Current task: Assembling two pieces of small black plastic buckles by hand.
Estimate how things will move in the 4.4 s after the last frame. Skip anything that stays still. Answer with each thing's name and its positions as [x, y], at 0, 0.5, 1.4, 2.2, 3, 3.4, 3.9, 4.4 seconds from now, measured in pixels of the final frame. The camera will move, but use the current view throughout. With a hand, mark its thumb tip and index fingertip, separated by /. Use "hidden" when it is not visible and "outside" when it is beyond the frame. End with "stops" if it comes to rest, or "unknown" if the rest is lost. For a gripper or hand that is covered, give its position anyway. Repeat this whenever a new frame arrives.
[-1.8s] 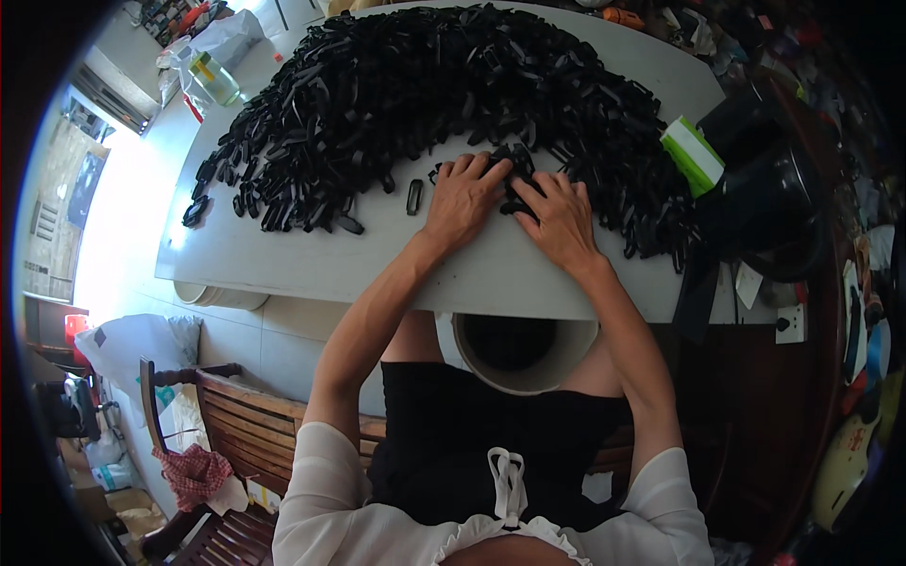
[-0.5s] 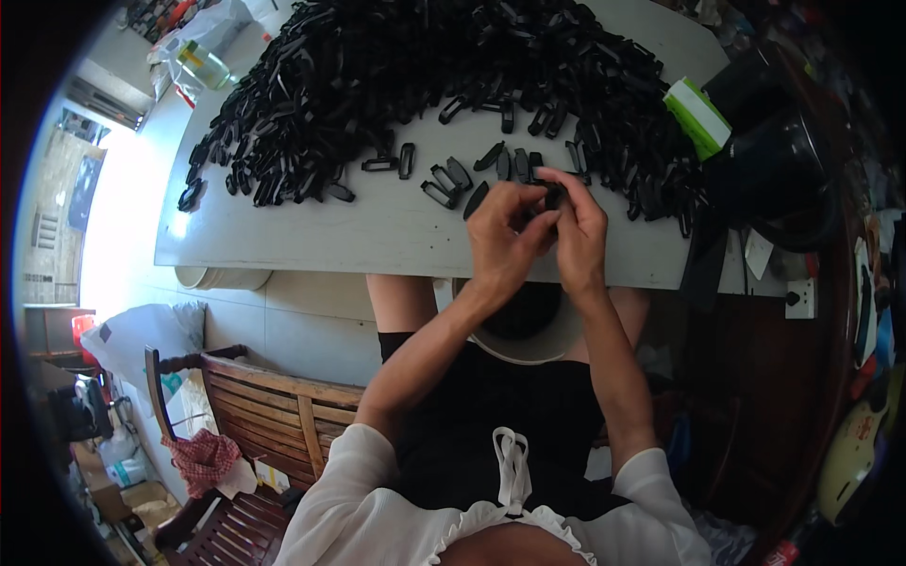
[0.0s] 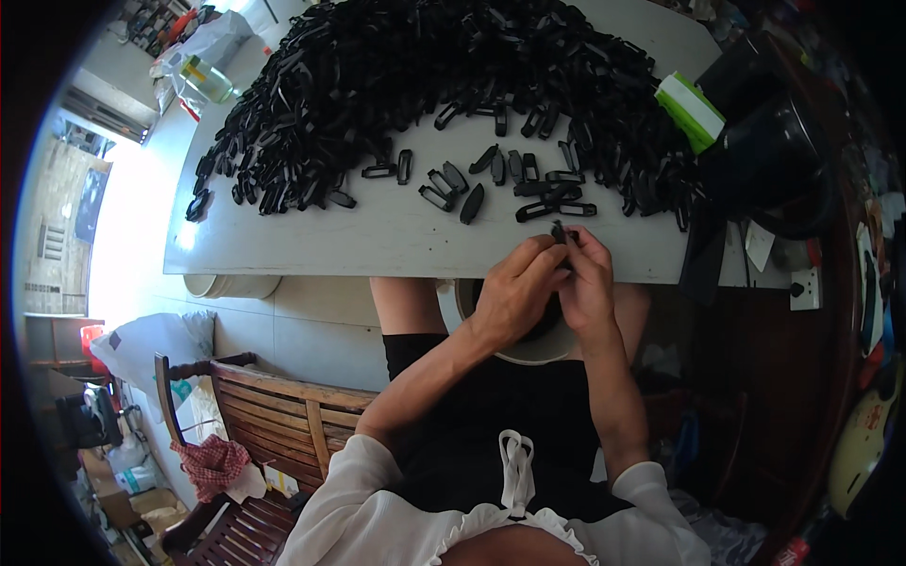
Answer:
small black plastic buckle piece: [559, 235] [569, 248] [533, 224] [580, 247] [554, 246] [590, 237] [588, 236] hidden
black oval buckle insert: [471, 204] [471, 204] [484, 202] [558, 253] [548, 237] [576, 232] [572, 244] [567, 242]
black plastic buckle frame: [515, 166] [515, 166] [515, 166] [515, 166] [515, 166] [520, 183] [539, 227] [527, 237]
left hand: [559, 272]/[565, 247] [509, 255]/[535, 233] [477, 209]/[467, 206] [552, 230]/[546, 229] [538, 218]/[530, 210] [519, 195]/[516, 176] [541, 220]/[547, 208] [525, 214]/[543, 218]
right hand: [570, 231]/[559, 232] [579, 228]/[565, 230] [526, 227]/[533, 212] [559, 253]/[557, 240] [542, 250]/[550, 236] [577, 231]/[563, 225] [567, 234]/[557, 231] [558, 235]/[565, 224]

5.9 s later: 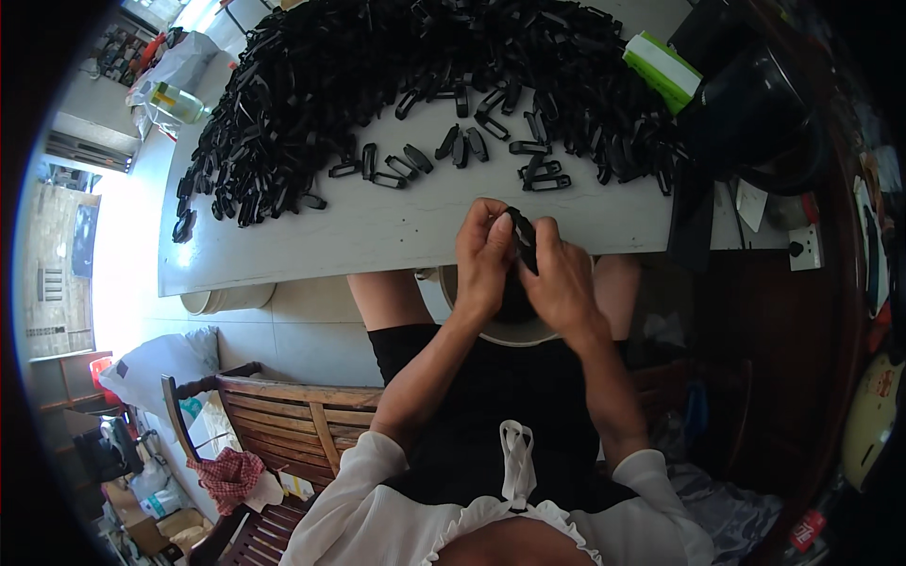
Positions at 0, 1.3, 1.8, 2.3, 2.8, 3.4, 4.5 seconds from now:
small black plastic buckle piece: hidden [560, 250] [558, 278] [561, 237] [563, 223] [582, 214] [553, 235]
small black plastic buckle piece: [477, 144] [477, 144] [490, 172] [505, 203] [538, 251] [514, 227] [515, 230]
left hand: [508, 212]/[511, 219] [520, 229]/[528, 219] [479, 143]/[490, 138] [500, 182]/[511, 184] [542, 229]/[544, 233] [537, 219]/[528, 211] [498, 213]/[524, 216]
right hand: [530, 250]/[542, 213] [531, 258]/[534, 260] [534, 298]/[543, 293] [558, 243]/[558, 237] [544, 227]/[554, 220] [567, 224]/[565, 215] [537, 228]/[547, 225]

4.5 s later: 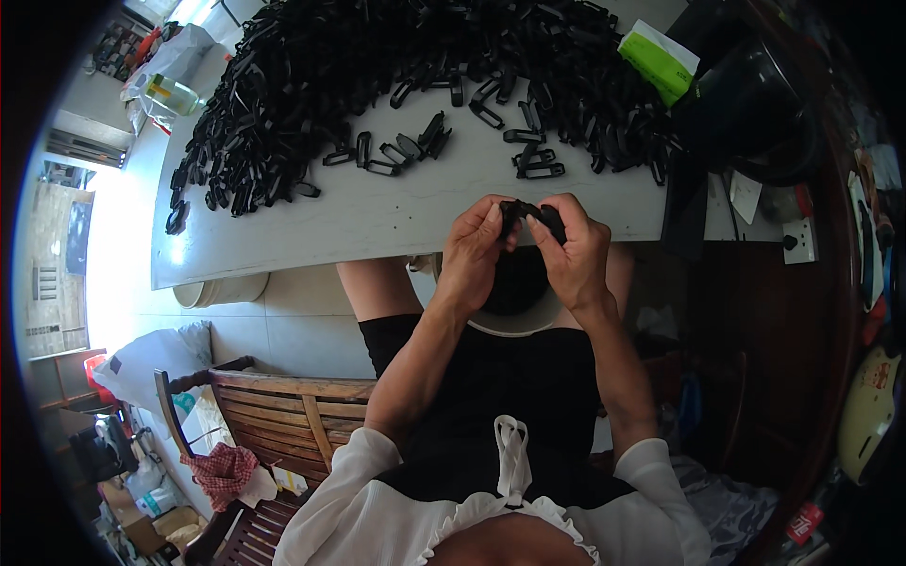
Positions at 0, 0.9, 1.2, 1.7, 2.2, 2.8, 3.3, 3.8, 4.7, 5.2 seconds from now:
small black plastic buckle piece: [548, 222] [538, 239] [540, 278] hidden hidden hidden hidden hidden hidden hidden
small black plastic buckle piece: [439, 143] [439, 143] [439, 143] [476, 149] [508, 219] [527, 233] [498, 237] [505, 237] [511, 275] hidden
black plastic buckle frame: [409, 147] [409, 147] [409, 147] [409, 147] [409, 147] [409, 147] [409, 147] [409, 147] [449, 154] [473, 159]
left hand: [493, 200]/[518, 203] [500, 211]/[522, 210] [467, 192]/[461, 175] [473, 167]/[465, 150] [493, 188]/[519, 203] [527, 219]/[539, 230] [486, 197]/[513, 223] [498, 202]/[517, 228] [408, 150]/[418, 137] [482, 163]/[472, 162]
right hand: [532, 214]/[542, 212] [520, 254]/[522, 217] [514, 290]/[540, 274] [548, 250]/[532, 258] [538, 211]/[536, 212] [537, 211]/[533, 173] [516, 228]/[541, 234] [519, 238]/[537, 241] [514, 290]/[535, 284] [550, 183]/[557, 173]

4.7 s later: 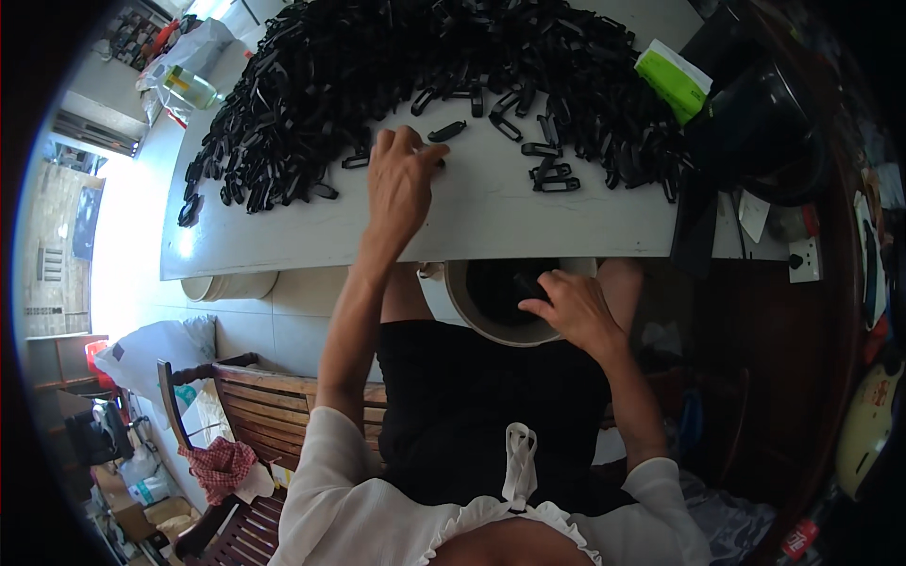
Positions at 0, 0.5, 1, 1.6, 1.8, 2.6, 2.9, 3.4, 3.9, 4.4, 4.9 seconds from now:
black plastic buckle frame: [473, 163] [496, 169] [512, 204] [526, 226] [549, 230] hidden hidden hidden hidden hidden hidden
small black plastic buckle piece: [559, 185] [560, 193] [553, 198] [534, 231] [552, 237] hidden hidden hidden hidden hidden hidden
left hand: [431, 157]/[442, 145] [503, 174]/[493, 173] [506, 185]/[528, 202] [518, 205]/[528, 220] [538, 212]/[552, 209] [443, 71]/[440, 47] [440, 53]/[426, 26] [469, 79]/[456, 66] [510, 137]/[497, 113] [510, 137]/[504, 132] [487, 124]/[490, 109]
right hand: [527, 300]/[548, 295] [567, 197]/[575, 188] [540, 204]/[547, 193] [546, 241]/[550, 239] [542, 253]/[543, 219] [528, 308]/[542, 295] [522, 338]/[527, 326] [519, 328]/[518, 318] [527, 225]/[528, 196] [512, 231]/[510, 212] [542, 206]/[552, 192]

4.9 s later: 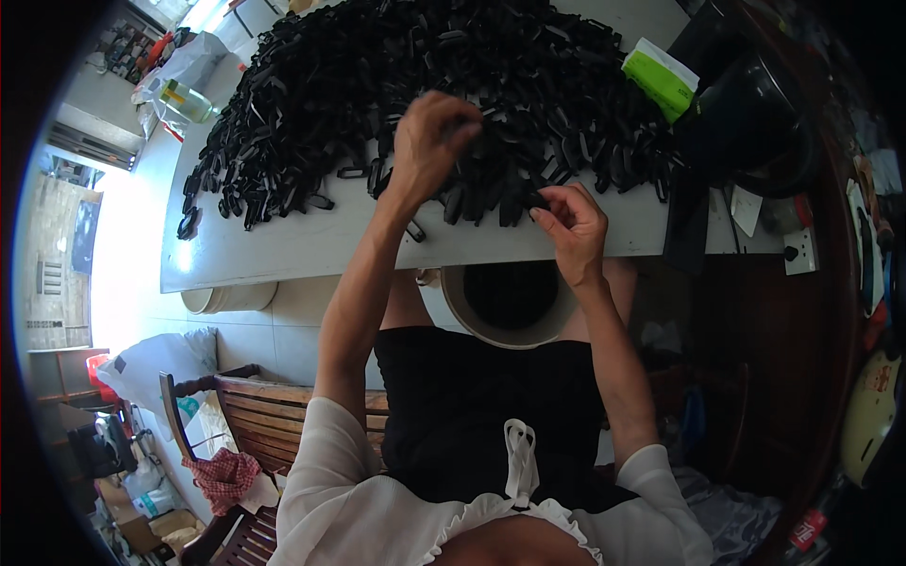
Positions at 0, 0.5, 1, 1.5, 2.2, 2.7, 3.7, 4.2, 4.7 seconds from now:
small black plastic buckle piece: [535, 201] [564, 238] [560, 258] [560, 252] [550, 212] [542, 182] [566, 260] [556, 266] [539, 279]
black plastic buckle frame: hidden hidden hidden hidden [488, 214] [481, 201] [505, 244] [507, 251] [514, 260]
black oval buckle insert: hidden hidden hidden hidden [510, 206] [516, 217] [529, 245] [533, 249] [524, 267]
left hand: [472, 131]/[474, 117] [548, 253]/[557, 236] [540, 277]/[538, 265] [539, 275]/[532, 265] [485, 211]/[479, 206] [476, 195]/[483, 183] [491, 217]/[524, 229] [497, 233]/[518, 252] [499, 241]/[517, 258]
right hand: [530, 210]/[539, 195] [566, 239]/[553, 230] [574, 248]/[564, 241] [553, 253]/[544, 251] [525, 205]/[515, 192] [519, 199]/[525, 185] [534, 255]/[535, 240] [537, 262]/[536, 237] [527, 275]/[520, 250]

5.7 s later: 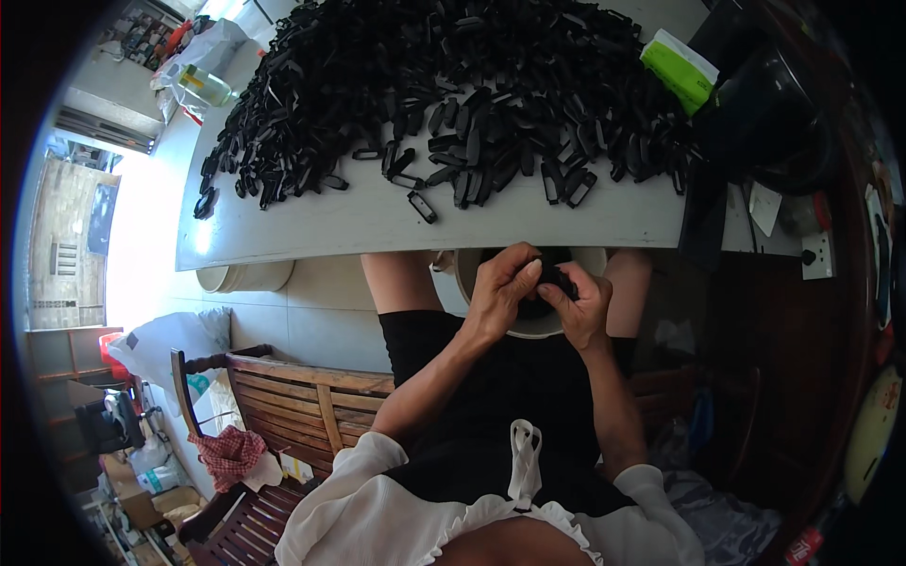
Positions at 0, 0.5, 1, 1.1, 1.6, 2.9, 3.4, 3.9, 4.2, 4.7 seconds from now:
small black plastic buckle piece: [563, 283] [564, 279] [566, 278] [571, 275] [580, 257] [575, 251] [554, 251] [545, 259] [554, 264] [555, 288]
black plastic buckle frame: hidden hidden hidden [458, 150] [528, 228] [535, 240] [544, 248] [540, 257] [550, 256] [551, 287]
left hand: [542, 262]/[541, 269] [524, 247]/[525, 244] [472, 143]/[452, 141] [472, 145]/[453, 145] [535, 243]/[518, 199] [535, 228]/[552, 228] [540, 233]/[544, 243] [533, 236]/[541, 258] [535, 235]/[552, 249] [501, 235]/[499, 220]
right hand: [535, 288]/[548, 278] [543, 289]/[558, 275] [559, 283]/[557, 277] [565, 276]/[562, 270] [577, 258]/[568, 258] [586, 250]/[565, 257] [563, 239]/[562, 254] [552, 248]/[561, 262] [563, 259]/[552, 270] [535, 294]/[558, 286]

